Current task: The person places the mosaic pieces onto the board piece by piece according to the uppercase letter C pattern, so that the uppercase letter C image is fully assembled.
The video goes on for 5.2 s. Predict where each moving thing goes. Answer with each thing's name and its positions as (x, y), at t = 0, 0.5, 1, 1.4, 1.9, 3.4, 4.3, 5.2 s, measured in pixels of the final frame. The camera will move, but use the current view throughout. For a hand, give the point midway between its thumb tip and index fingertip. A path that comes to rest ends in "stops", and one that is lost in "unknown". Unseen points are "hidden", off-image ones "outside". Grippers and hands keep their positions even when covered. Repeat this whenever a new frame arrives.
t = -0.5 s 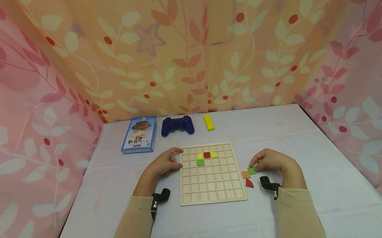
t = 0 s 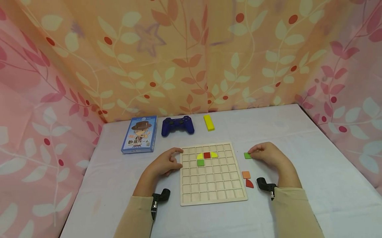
green square tile: (248, 155) (248, 154) (248, 153) (248, 145) (244, 140) (213, 153) (203, 163) (201, 170)
right hand: (250, 156) (250, 155) (251, 155) (251, 147) (247, 142) (215, 155) (204, 166) (202, 173)

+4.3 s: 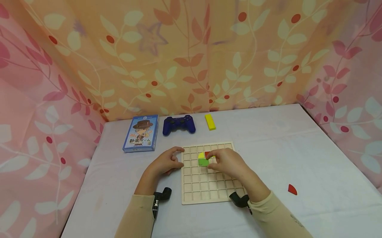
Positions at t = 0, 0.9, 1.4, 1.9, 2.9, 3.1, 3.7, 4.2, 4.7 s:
red quarter-circle tile: (292, 190) (292, 190) (292, 190) (292, 190) (292, 190) (292, 190) (292, 190) (291, 189) (288, 183)
right hand: (206, 165) (203, 172) (204, 171) (211, 160) (232, 145) (242, 145) (273, 162) (288, 185) (287, 187)

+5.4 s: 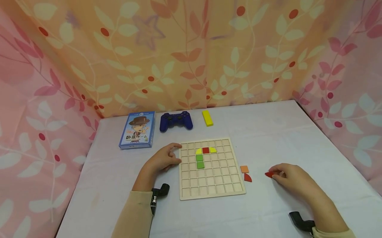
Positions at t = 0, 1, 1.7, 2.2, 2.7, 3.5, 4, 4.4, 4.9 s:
red quarter-circle tile: (269, 175) (255, 165) (236, 137) (232, 131) (215, 145) (202, 168) (201, 173) stops
right hand: (271, 177) (255, 169) (239, 141) (231, 130) (216, 147) (201, 172) (200, 176) stops

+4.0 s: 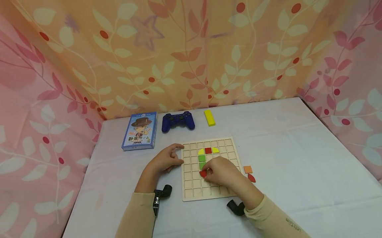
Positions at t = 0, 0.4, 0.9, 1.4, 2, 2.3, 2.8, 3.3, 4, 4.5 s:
orange square tile: (248, 169) (248, 169) (248, 169) (248, 169) (248, 169) (248, 169) (248, 169) (248, 169) (250, 158) (246, 152)
right hand: (203, 177) (204, 177) (204, 176) (206, 171) (222, 161) (235, 158) (250, 167) (251, 171) (254, 161) (251, 155)

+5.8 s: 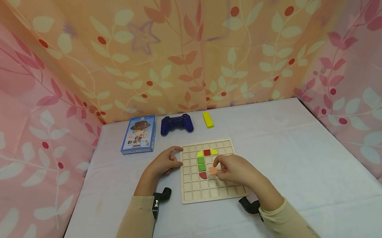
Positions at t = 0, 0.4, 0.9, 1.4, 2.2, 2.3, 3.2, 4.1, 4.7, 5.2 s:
red quarter-circle tile: hidden hidden hidden hidden hidden hidden hidden (250, 167) (246, 165) (242, 164)
right hand: (217, 172) (214, 176) (213, 176) (215, 169) (231, 161) (235, 162) (251, 177) (254, 172) (247, 165) (244, 160)

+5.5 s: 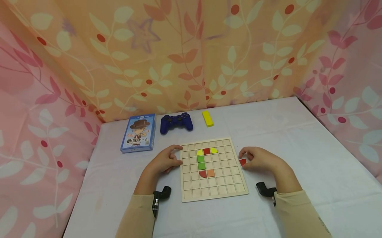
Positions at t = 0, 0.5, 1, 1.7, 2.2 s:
red quarter-circle tile: (243, 162) (243, 161) (244, 154) (227, 161) (219, 171)
right hand: (241, 164) (241, 165) (242, 157) (225, 166) (216, 175)

